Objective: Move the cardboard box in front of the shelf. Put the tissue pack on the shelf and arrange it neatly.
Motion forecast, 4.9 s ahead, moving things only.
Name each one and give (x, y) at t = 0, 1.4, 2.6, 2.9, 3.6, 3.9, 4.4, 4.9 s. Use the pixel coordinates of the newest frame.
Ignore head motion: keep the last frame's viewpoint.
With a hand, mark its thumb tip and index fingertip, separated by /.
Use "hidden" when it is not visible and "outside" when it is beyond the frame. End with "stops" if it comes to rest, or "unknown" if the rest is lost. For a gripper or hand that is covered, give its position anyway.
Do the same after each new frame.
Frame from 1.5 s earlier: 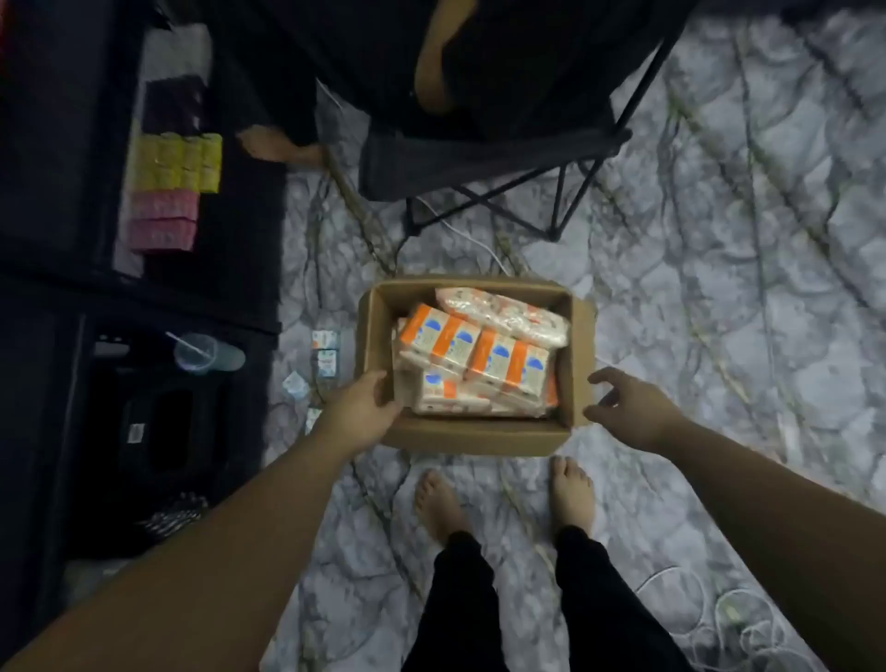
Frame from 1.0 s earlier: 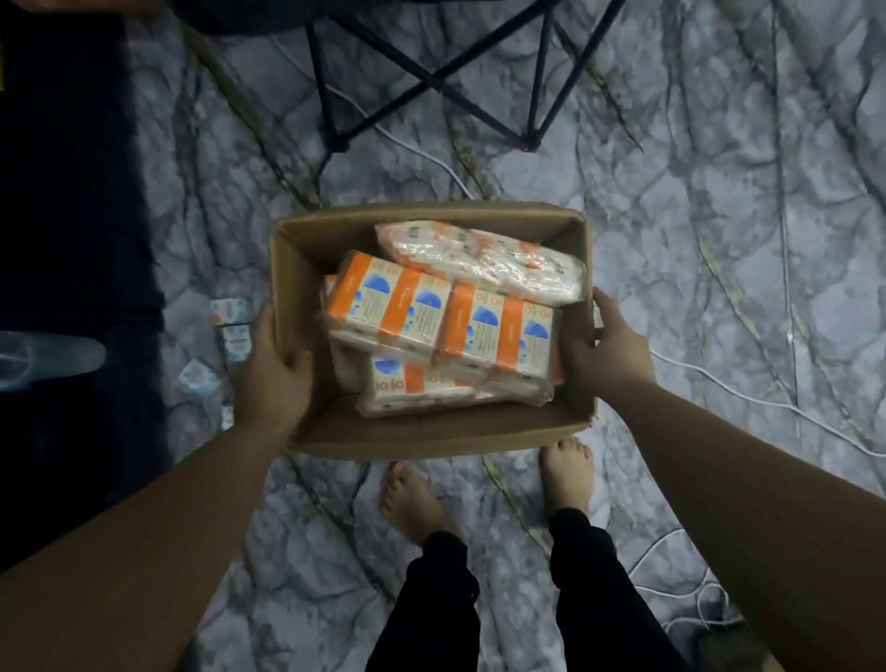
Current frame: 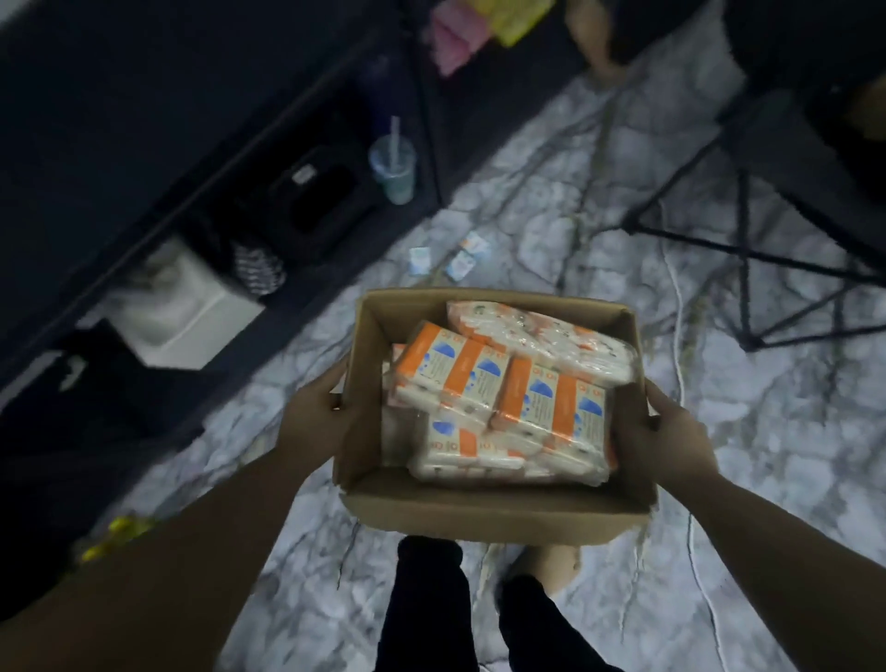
open cardboard box: (496, 413) (175, 423) (25, 533) stops
orange and white tissue pack: (501, 392) (501, 392) (275, 414) (128, 460) hidden hidden hidden hidden
crumpled orange and white tissue pack: (543, 341) (543, 341) (217, 359) (90, 361) hidden hidden hidden hidden
left hand: (360, 397)/(356, 345) (189, 508)/(163, 485) (179, 456)/(148, 438) outside unknown
right hand: (630, 381)/(627, 376) (344, 327)/(340, 317) (228, 374)/(226, 331) (101, 398)/(121, 337) unknown

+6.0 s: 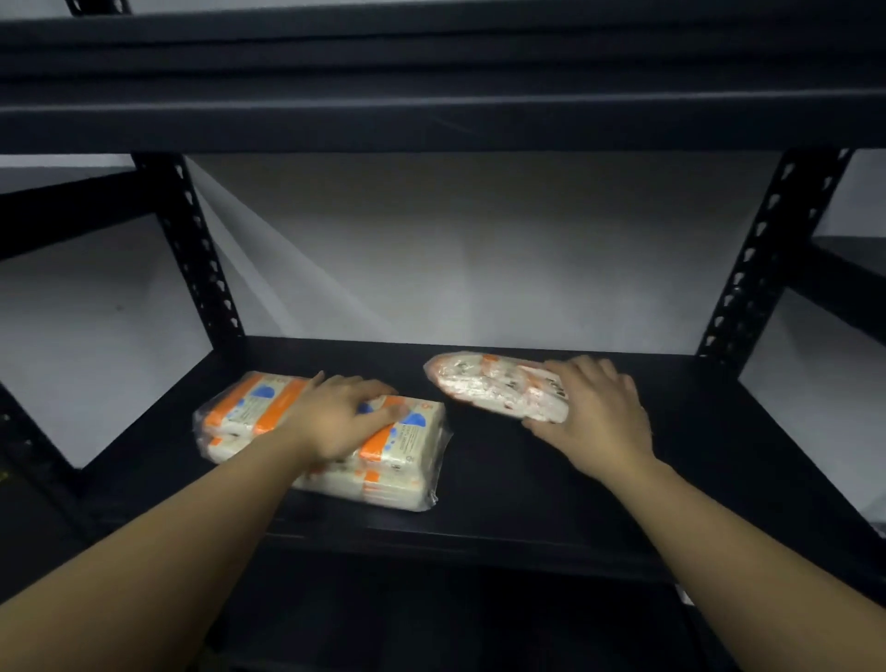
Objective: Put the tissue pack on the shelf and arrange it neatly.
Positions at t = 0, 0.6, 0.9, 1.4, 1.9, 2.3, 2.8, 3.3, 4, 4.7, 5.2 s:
orange and white tissue pack: (323, 438) (327, 442) (327, 440) (335, 437) (332, 439) (367, 442) (377, 442) (388, 443) (385, 445) (505, 454) (683, 467)
crumpled orange and white tissue pack: (505, 385) (476, 353) (463, 347) stops
left hand: (403, 398)/(397, 389) (403, 397)/(397, 390) (402, 396)/(395, 390) (391, 397)/(381, 378) (242, 495)/(326, 387) (284, 479)/(350, 395) (298, 480)/(317, 377) (287, 471)/(284, 409) (283, 479)/(270, 432) (402, 461)/(412, 404) (579, 430)/(594, 389)
right hand: (526, 421)/(546, 370) (462, 386)/(486, 349) (452, 376)/(471, 337) (416, 390)/(430, 371) (320, 498)/(350, 385) (383, 492)/(371, 394) (402, 507)/(426, 395) (424, 510)/(494, 414) (432, 503)/(458, 451) (570, 530)/(598, 483) (764, 566)/(808, 529)

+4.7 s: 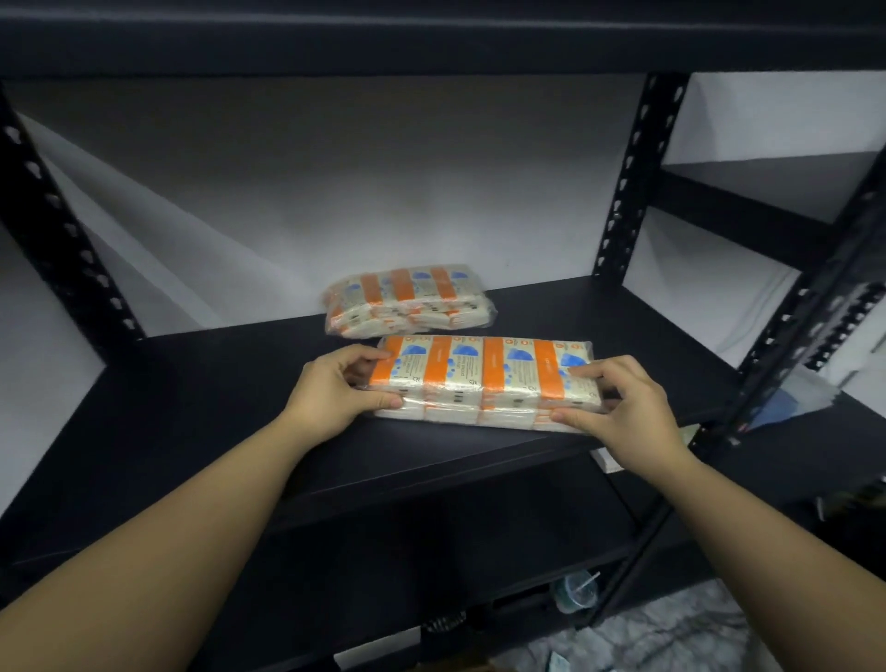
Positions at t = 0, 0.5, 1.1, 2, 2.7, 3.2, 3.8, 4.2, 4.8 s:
orange and white tissue pack: (483, 381) (614, 357) (644, 343) (624, 325) (601, 298) (616, 305) stops
left hand: (401, 407)/(392, 356) (535, 347)/(540, 311) (569, 314)/(582, 278) (550, 347)/(542, 330) (549, 348)/(542, 329) (529, 365)/(525, 347) (468, 485)/(470, 438) (428, 662)/(419, 588) outside
right hand: (558, 421)/(570, 379) (688, 404)/(708, 371) (694, 395)/(724, 370) (658, 369)/(665, 338) (612, 336)/(621, 309) (593, 355)/(601, 322) (509, 481)/(511, 443) (512, 628)/(506, 571) outside

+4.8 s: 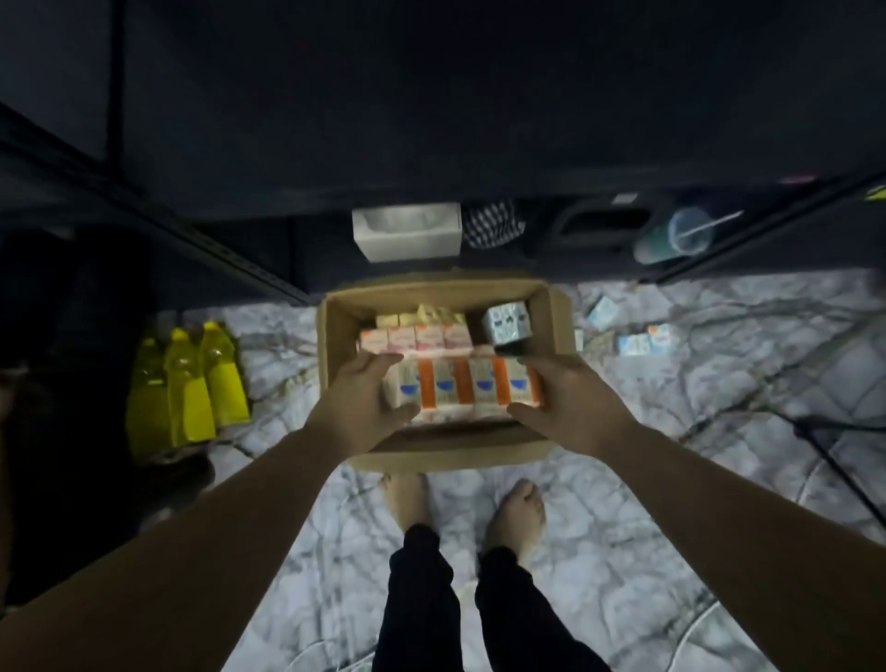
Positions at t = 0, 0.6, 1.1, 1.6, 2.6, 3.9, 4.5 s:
orange and white tissue pack: (464, 388) (452, 382) (456, 357) (495, 341) (605, 324) hidden hidden
orange and white tissue pack: hidden hidden (426, 401) (440, 399) (413, 366) hidden hidden
left hand: (416, 408)/(400, 354) (418, 411)/(407, 372) (435, 354)/(421, 321) (435, 414)/(418, 376) (398, 382)/(383, 303) unknown
right hand: (510, 413)/(509, 364) (432, 410)/(451, 356) (443, 383)/(462, 338) (481, 346)/(506, 312) (557, 349)/(650, 276) unknown

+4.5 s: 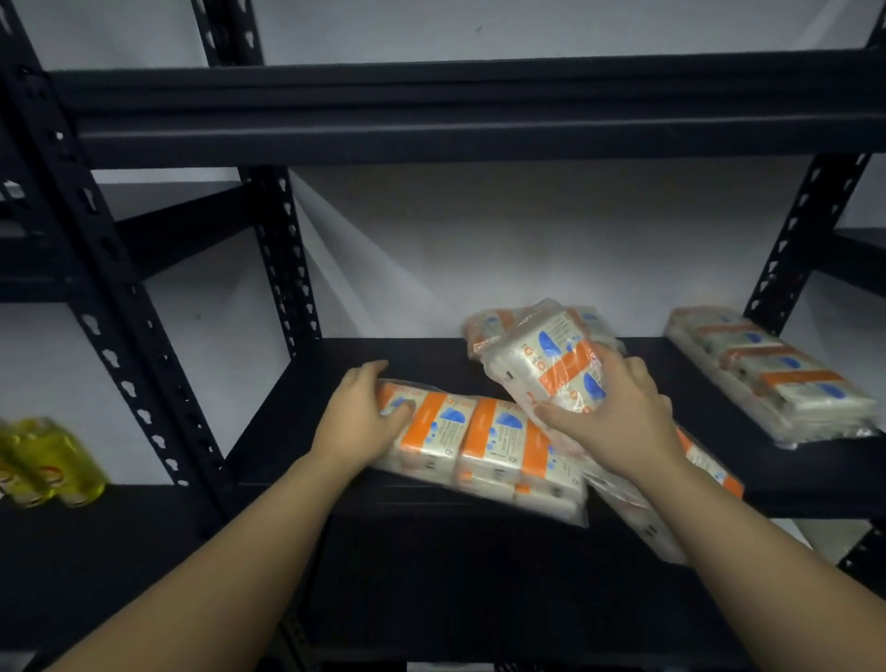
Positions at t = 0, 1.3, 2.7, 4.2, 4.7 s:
orange and white tissue pack: (602, 423) (606, 415) (619, 416) (641, 420) (644, 420)
orange and white tissue pack: (478, 446) (391, 389) (334, 393) stops
left hand: (410, 404)/(385, 362) (453, 369)/(425, 359) (589, 438)/(560, 360) (583, 450)/(581, 385) (575, 442)/(555, 397)
right hand: (537, 402)/(588, 344) (554, 439)/(533, 372) (654, 451)/(641, 377) (686, 459)/(705, 397) (702, 465)/(717, 415)

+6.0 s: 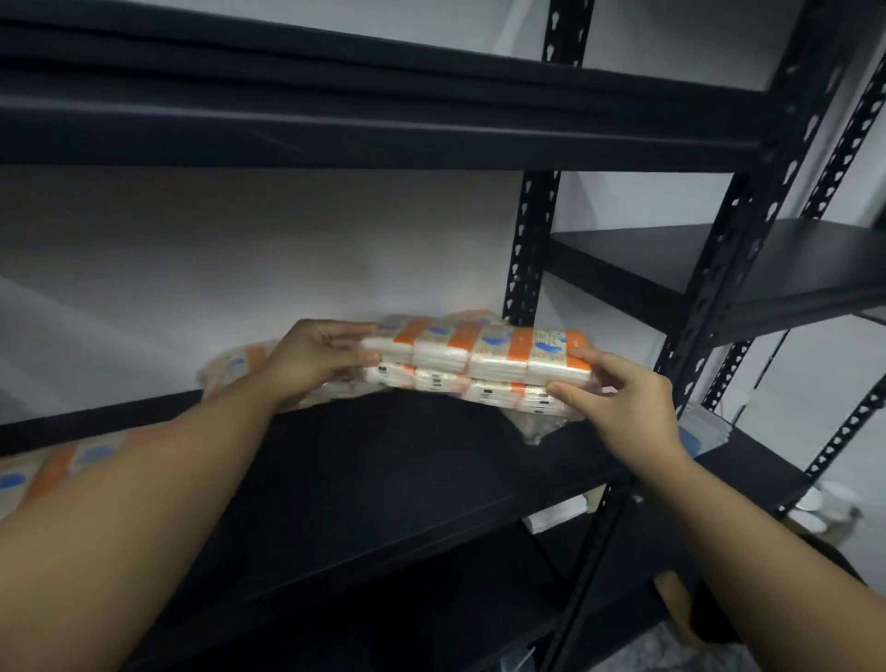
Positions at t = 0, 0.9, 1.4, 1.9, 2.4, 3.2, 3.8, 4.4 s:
crumpled orange and white tissue pack: (263, 371) (263, 371) (263, 371) (302, 365) (331, 399) (274, 381) stops
orange and white tissue pack: (475, 363) (530, 334) stops
orange and white tissue pack: (62, 468) (62, 468) (62, 468) (62, 468) (62, 468) (21, 520) (303, 469) (328, 472)
left hand: (376, 363)/(378, 331) (459, 305)/(455, 297) (450, 308)/(431, 314) (362, 363)/(322, 345) (351, 414)/(345, 364) (120, 483)/(133, 437) (391, 444)/(366, 403) (280, 535)/(308, 429)
right hand: (557, 394)/(571, 351) (552, 382)/(566, 352) (550, 402)/(583, 352) (531, 426)/(552, 412) (436, 484)/(450, 457) (430, 498)/(439, 468) (427, 502)/(448, 455) (381, 522)/(356, 404)

